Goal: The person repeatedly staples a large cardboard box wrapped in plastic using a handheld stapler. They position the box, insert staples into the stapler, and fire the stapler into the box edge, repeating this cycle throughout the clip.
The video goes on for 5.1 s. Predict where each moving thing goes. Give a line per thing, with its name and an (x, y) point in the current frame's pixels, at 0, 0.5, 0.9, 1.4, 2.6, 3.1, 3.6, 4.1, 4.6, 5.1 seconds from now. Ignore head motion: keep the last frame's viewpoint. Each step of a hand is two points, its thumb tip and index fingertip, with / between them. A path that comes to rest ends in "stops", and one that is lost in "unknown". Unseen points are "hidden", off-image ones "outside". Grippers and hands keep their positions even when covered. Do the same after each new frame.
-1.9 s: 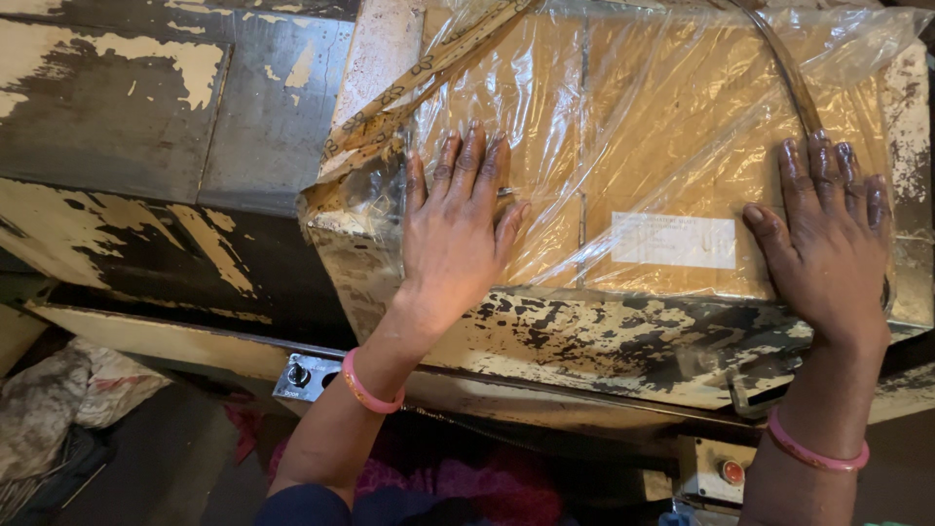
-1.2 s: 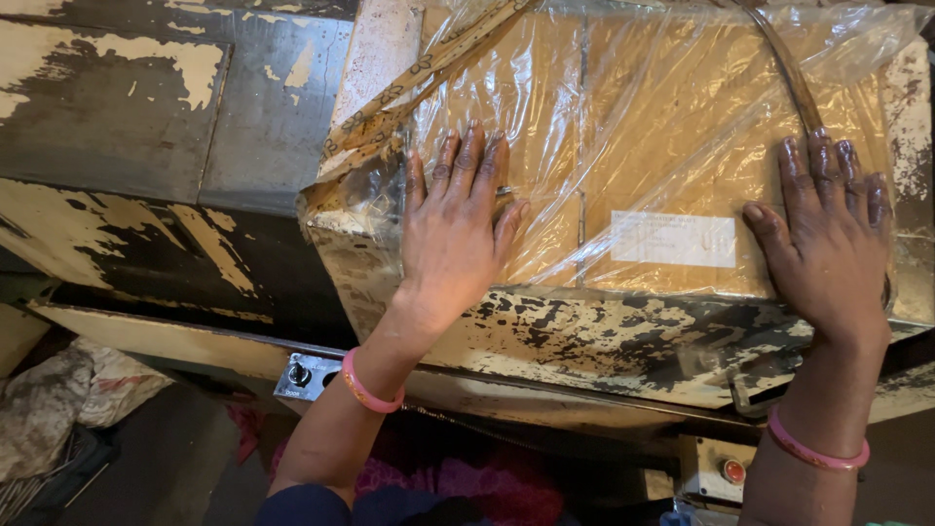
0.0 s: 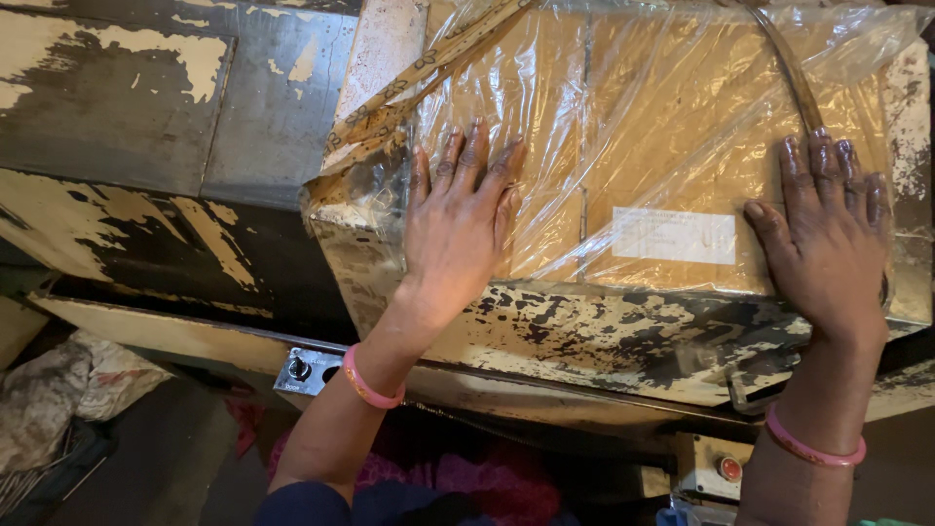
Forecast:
sliding machine door with plastic-covered cardboard: (621, 191) (621, 191) (621, 191) (621, 191) (554, 203) (479, 170) (217, 151) (210, 135) (214, 135) (226, 134)
steel pin: (510, 186) (507, 188) (502, 196) hidden (842, 478) (923, 516) (624, 327) (553, 165) hidden hidden
left hand: (512, 195)/(514, 141) (511, 196)/(505, 140) (498, 202)/(501, 153) (480, 203)/(496, 157) (816, 382)/(802, 405) (718, 330)/(690, 366) (429, 303)/(431, 339) (420, 334)/(417, 366) (412, 357)/(419, 382) (396, 364)/(408, 386)
right hand: (751, 202)/(791, 142) (748, 204)/(786, 139) (741, 204)/(777, 139) (743, 210)/(783, 148) (832, 486)/(828, 463) (928, 520)/(929, 509) (647, 332)/(637, 317) (559, 149)/(555, 140) (590, 116)/(592, 116) (578, 114)/(554, 123)

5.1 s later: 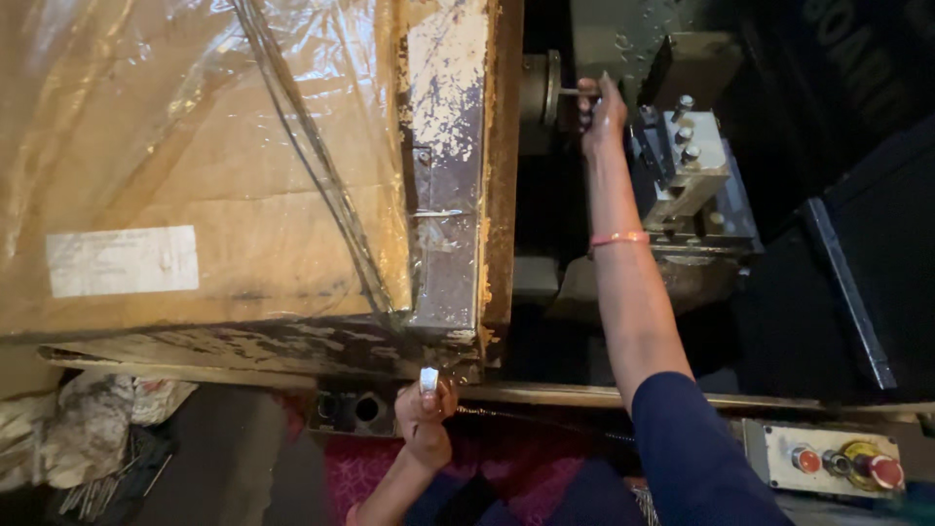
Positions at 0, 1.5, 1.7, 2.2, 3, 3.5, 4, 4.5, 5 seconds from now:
sliding machine door with plastic-covered cardboard: (175, 183) (246, 253) (246, 253) (246, 253) (246, 253) (151, 208) (254, 234) (495, 316) (545, 322)
steel pin: (576, 92) hidden hidden hidden (569, 192) (597, 232) (695, 295) hidden hidden
black rotary switch knob: (330, 406) hidden hidden (322, 411) (340, 427) (361, 445) stops
left hand: (429, 394)/(445, 405) (327, 396)/(303, 383) (334, 400)/(327, 381) (336, 409)/(331, 410) (365, 383)/(351, 385) (455, 370)/(417, 340) (485, 381)/(411, 339) (687, 488)/(611, 405) (847, 522)/(803, 414)
right hand: (608, 49)/(578, 66) (584, 79)/(565, 54) (585, 56)/(566, 60) (551, 65)/(542, 81) (605, 98)/(552, 132) (653, 135)/(585, 163) (690, 277)/(672, 287) outside outside

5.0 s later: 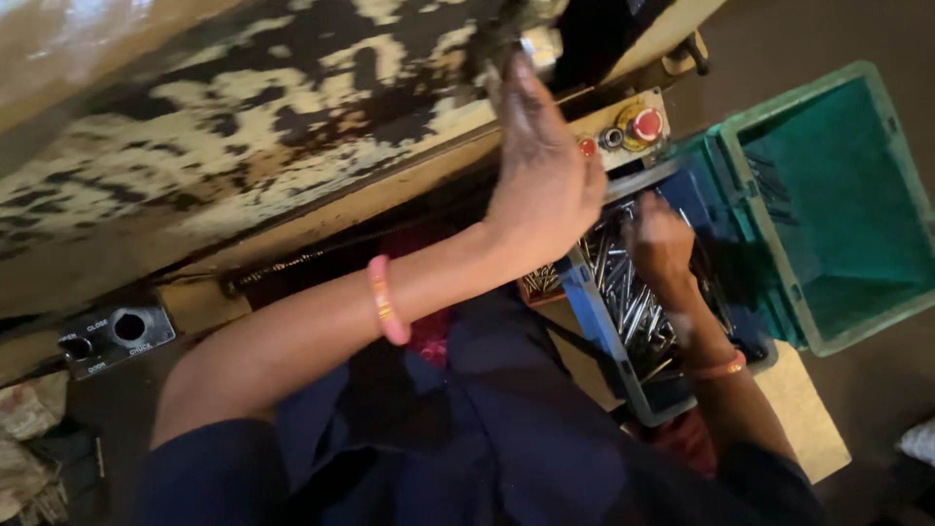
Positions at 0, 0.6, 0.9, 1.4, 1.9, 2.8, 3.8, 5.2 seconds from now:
sliding machine door with plastic-covered cardboard: (219, 95) outside stops
steel pin: hidden (594, 163) (494, 151) (281, 89) (208, 23) outside outside outside
left hand: (587, 157)/(514, 66) (565, 183)/(585, 140) (501, 155)/(515, 152) (267, 116)/(241, 65) unknown
right hand: (627, 224)/(644, 209) (602, 161)/(604, 140) (625, 152)/(608, 134) (702, 30)/outside unknown

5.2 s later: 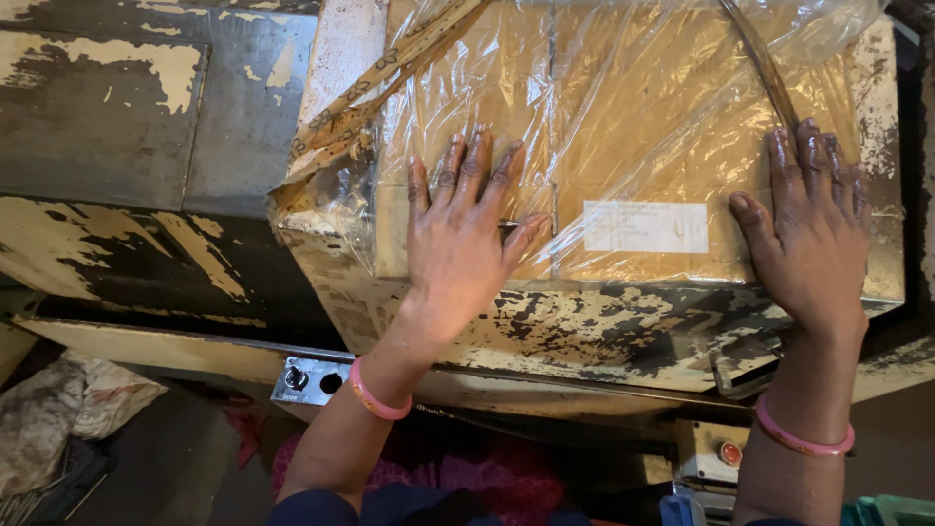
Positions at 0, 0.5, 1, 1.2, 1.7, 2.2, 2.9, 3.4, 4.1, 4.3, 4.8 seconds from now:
sliding machine door with plastic-covered cardboard: (592, 186) (592, 186) (592, 186) (592, 186) (592, 186) (592, 186) (592, 186) (592, 186) (592, 186) (592, 186) (547, 191)
steel pin: (507, 224) (507, 224) (505, 224) (505, 224) (505, 224) (508, 230) hidden hidden (651, 372) (723, 404) (876, 452)
left hand: (542, 217)/(511, 144) (539, 214)/(512, 145) (535, 215)/(508, 145) (535, 214)/(508, 146) (535, 220)/(507, 148) (525, 231)/(510, 168) (487, 263)/(494, 206) (471, 254)/(481, 208) (649, 379)/(661, 366) (736, 407)/(746, 380) (783, 339)/(773, 362)
right hand: (739, 194)/(781, 133) (737, 193)/(781, 134) (734, 193)/(775, 133) (733, 194)/(773, 133) (734, 194)/(776, 133) (730, 189)/(772, 129) (713, 189)/(754, 126) (702, 185)/(743, 123) (643, 391)/(665, 348) (695, 412)/(693, 393) (871, 441)/(845, 426)

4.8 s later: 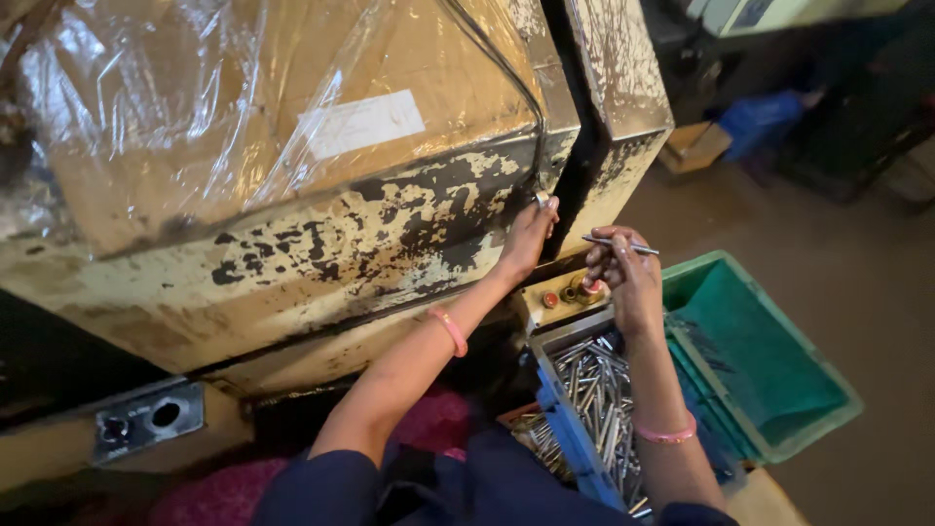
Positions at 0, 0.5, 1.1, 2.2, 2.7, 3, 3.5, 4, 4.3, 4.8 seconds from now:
sliding machine door with plastic-covered cardboard: (310, 124) (87, 162) outside outside outside stops
steel pin: hidden hidden (295, 76) (310, 86) hidden hidden hidden hidden hidden (339, 155)
steel pin: (621, 245) (557, 213) (333, 127) hidden hidden hidden hidden hidden hidden (286, 74)
black rotary switch knob: (114, 430) (114, 430) (114, 430) (114, 430) (135, 425) (145, 422) (158, 456) (154, 447) (153, 439) (135, 421)
left hand: (554, 196)/(557, 218) (402, 226)/(410, 249) (260, 301)/(277, 328) (277, 337)/(291, 350) (239, 370)/(231, 377) (153, 418)/(132, 425) (179, 451)/(167, 481) (161, 436)/(146, 446) (159, 426)/(138, 445) (245, 347)/(239, 316)
right hand: (616, 240)/(601, 238) (558, 210)/(550, 209) (333, 111)/(324, 101) (314, 48)/(295, 62) (306, 55)/(312, 69) unknown

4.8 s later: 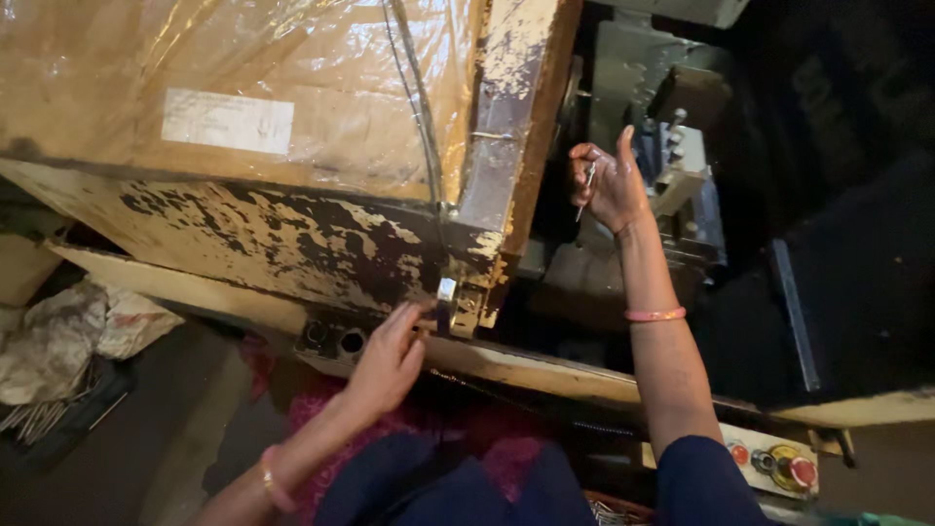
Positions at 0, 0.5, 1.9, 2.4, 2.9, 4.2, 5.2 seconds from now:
sliding machine door with plastic-covered cardboard: (248, 124) (307, 170) (645, 320) (595, 295) stops
steel pin: (586, 191) (626, 272) hidden hidden hidden hidden hidden
steel pin: hidden hidden hidden outside (575, 417) hidden hidden
left hand: (419, 335)/(428, 304) (429, 318)/(374, 282) (813, 490)/(812, 400) outside/(748, 524) (584, 417)/(599, 415) (581, 282)/(596, 264) (682, 277)/(694, 249)
right hand: (635, 123)/(574, 153) (622, 263)/(610, 254) outside outside (736, 493)/(729, 470) (714, 220)/(717, 219) (659, 249)/(652, 250)

